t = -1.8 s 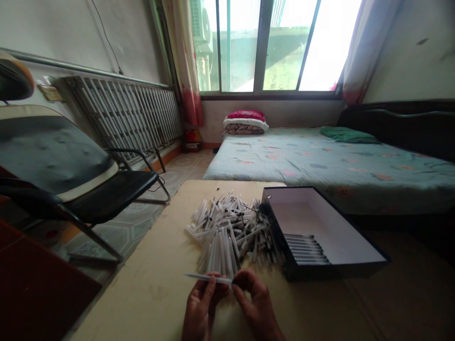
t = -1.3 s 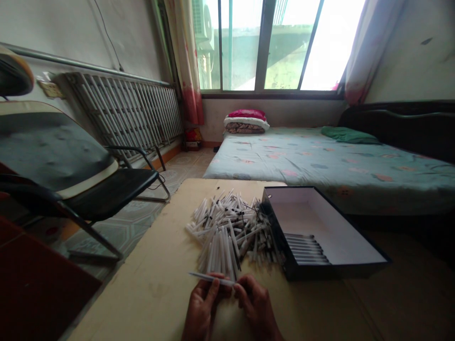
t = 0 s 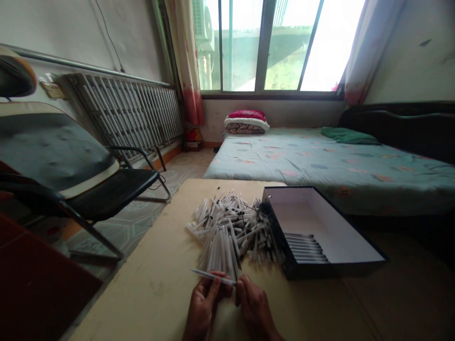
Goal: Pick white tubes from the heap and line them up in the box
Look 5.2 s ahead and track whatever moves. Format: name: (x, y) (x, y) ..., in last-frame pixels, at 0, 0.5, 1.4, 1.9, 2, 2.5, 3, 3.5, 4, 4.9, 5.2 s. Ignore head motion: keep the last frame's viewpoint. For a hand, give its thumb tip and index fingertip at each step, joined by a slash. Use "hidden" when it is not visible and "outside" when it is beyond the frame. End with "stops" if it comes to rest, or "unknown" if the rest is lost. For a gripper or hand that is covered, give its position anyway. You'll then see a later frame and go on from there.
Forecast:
white pen tube: (215, 278) (214, 277) (214, 277) (215, 279) (216, 280) (272, 252) (268, 252) (242, 254) (235, 264) (235, 271) (238, 275)
left hand: (221, 278)/(222, 276) (220, 279)/(221, 276) (220, 278)/(222, 277) (224, 282)/(225, 280) (228, 284)/(229, 281) (237, 265)/(240, 262) (245, 245)/(248, 243) (232, 243)/(231, 237) (227, 248)/(225, 244) (229, 251)/(231, 254) (232, 256)/(235, 256)
right hand: (238, 284)/(235, 297) (237, 286)/(234, 292) (237, 286)/(234, 297) (238, 288)/(233, 290) (236, 290)/(234, 277) (266, 270)/(261, 265) (265, 268)/(260, 265) (252, 278)/(246, 274) (243, 285)/(236, 284) (241, 286)/(236, 302) (247, 283)/(241, 306)

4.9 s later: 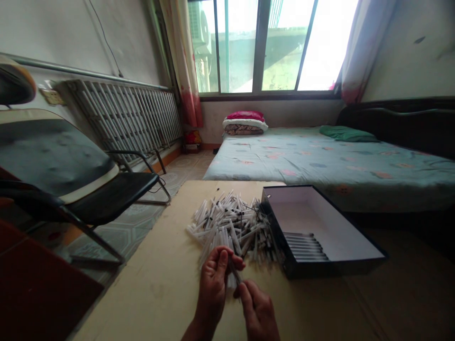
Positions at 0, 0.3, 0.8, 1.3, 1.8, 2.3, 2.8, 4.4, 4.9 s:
white pen tube: (234, 271) (237, 275) (292, 217) (296, 230) stops
white pen tube: hidden hidden hidden hidden hidden hidden (201, 259) (204, 268) (215, 278)
thin black pen refill: hidden hidden hidden hidden hidden hidden (225, 271) hidden (220, 280)
left hand: (228, 251)/(230, 254) (231, 256)/(234, 256) (197, 270)/(194, 259) (195, 266)/(192, 259) (195, 267)/(194, 260) (199, 271)/(198, 263) (211, 260)/(212, 259) (204, 263)/(205, 264) (214, 275)/(216, 273)
right hand: (241, 286)/(236, 302) (246, 283)/(241, 305) (305, 221)/(302, 222) (288, 229)/(288, 224) (280, 212)/(276, 213) (240, 250)/(241, 253) (227, 259)/(229, 266) unknown

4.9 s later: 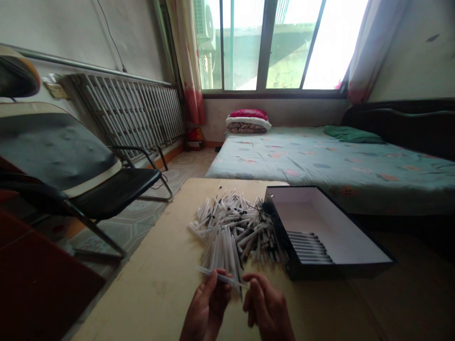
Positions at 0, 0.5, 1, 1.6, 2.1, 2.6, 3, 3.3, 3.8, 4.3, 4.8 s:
white pen tube: (219, 277) (206, 271) (208, 272) (213, 274) (212, 275) (213, 278) stops
left hand: (218, 274)/(220, 272) (208, 274)/(209, 269) (211, 273)/(212, 269) (215, 274)/(217, 271) (217, 274)/(219, 271) (220, 277)/(222, 274) (221, 277)/(223, 274) (221, 277)/(222, 275) (219, 277)/(222, 275) (218, 277)/(222, 276) (221, 279)/(224, 279)
right hand: (251, 280)/(243, 285) (248, 259)/(246, 258) (249, 260)/(245, 258) (235, 284)/(235, 283) (235, 282)/(234, 282) (238, 283)/(237, 295) (238, 284)/(235, 295) (238, 282)/(237, 304) (238, 285)/(235, 300) (236, 288)/(235, 297) (237, 289)/(235, 302)

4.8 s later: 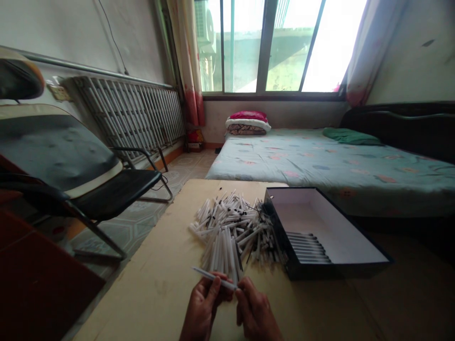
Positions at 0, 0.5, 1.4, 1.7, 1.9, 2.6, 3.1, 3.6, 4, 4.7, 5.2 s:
white pen tube: (215, 278) (218, 281) (271, 265) (272, 265) (271, 264) (269, 263) (269, 263) (266, 264) (246, 274) (245, 275) (248, 277)
left hand: (221, 278)/(224, 279) (226, 283)/(229, 284) (231, 263)/(234, 259) (236, 259)/(235, 249) (241, 253)/(245, 248) (243, 252)/(249, 253) (256, 260)/(256, 255) (244, 254)/(245, 250) (232, 251)/(233, 253) (239, 256)/(239, 261) (243, 258)/(245, 264)
right hand: (237, 289)/(235, 301) (240, 289)/(238, 310) (273, 281)/(268, 282) (273, 280)/(269, 280) (272, 279)/(267, 279) (272, 278)/(267, 279) (271, 279)/(266, 279) (270, 281)/(264, 277) (254, 291)/(248, 294) (254, 293)/(248, 294) (256, 292)/(250, 305)

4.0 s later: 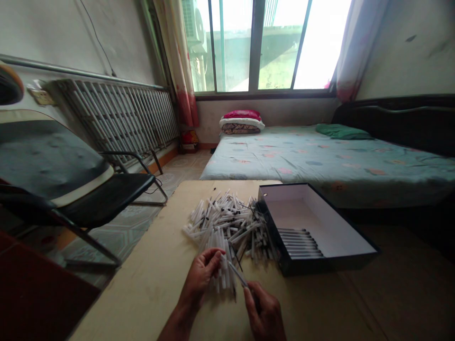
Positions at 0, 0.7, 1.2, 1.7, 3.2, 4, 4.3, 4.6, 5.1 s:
white pen tube: (238, 275) (237, 276) (240, 277) (235, 279) (260, 258) (289, 226) stops
left hand: (223, 252)/(225, 254) (230, 256)/(230, 262) (233, 258)/(236, 264) (229, 259)/(232, 263) (221, 262)/(225, 254) (189, 272)/(187, 265) (189, 271)/(189, 266) (190, 271)/(190, 267) (215, 263)/(215, 260)
right hand: (246, 291)/(241, 294) (246, 293)/(241, 294) (247, 292)/(242, 306) (243, 292)/(238, 310) (280, 267)/(271, 261) (284, 224)/(284, 219) (290, 219)/(287, 218) (274, 217)/(272, 219) (251, 276)/(246, 278)

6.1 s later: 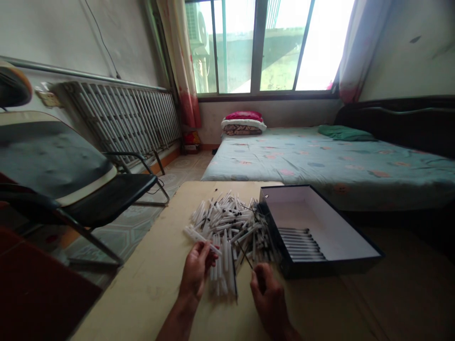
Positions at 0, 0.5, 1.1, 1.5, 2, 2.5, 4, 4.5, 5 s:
white pen tube: (204, 242) (197, 252) (224, 274) (211, 271) (210, 271) (210, 272) (213, 289) (214, 286) (217, 255)
thin black pen refill: (248, 260) (227, 277) hidden hidden hidden hidden hidden hidden hidden
left hand: (212, 243)/(211, 246) (202, 252)/(201, 252) (227, 273)/(228, 273) (213, 275)/(213, 271) (213, 274)/(213, 270) (213, 276)/(213, 273) (222, 291)/(220, 287) (226, 286)/(223, 283) (225, 259)/(223, 255)
right hand: (255, 275)/(254, 280) (245, 300)/(244, 309) (250, 287)/(241, 279) (261, 257)/(256, 262) (253, 244)/(248, 249) (250, 247)/(246, 250) (239, 293)/(241, 311) (242, 290)/(240, 301) (241, 263)/(238, 269)

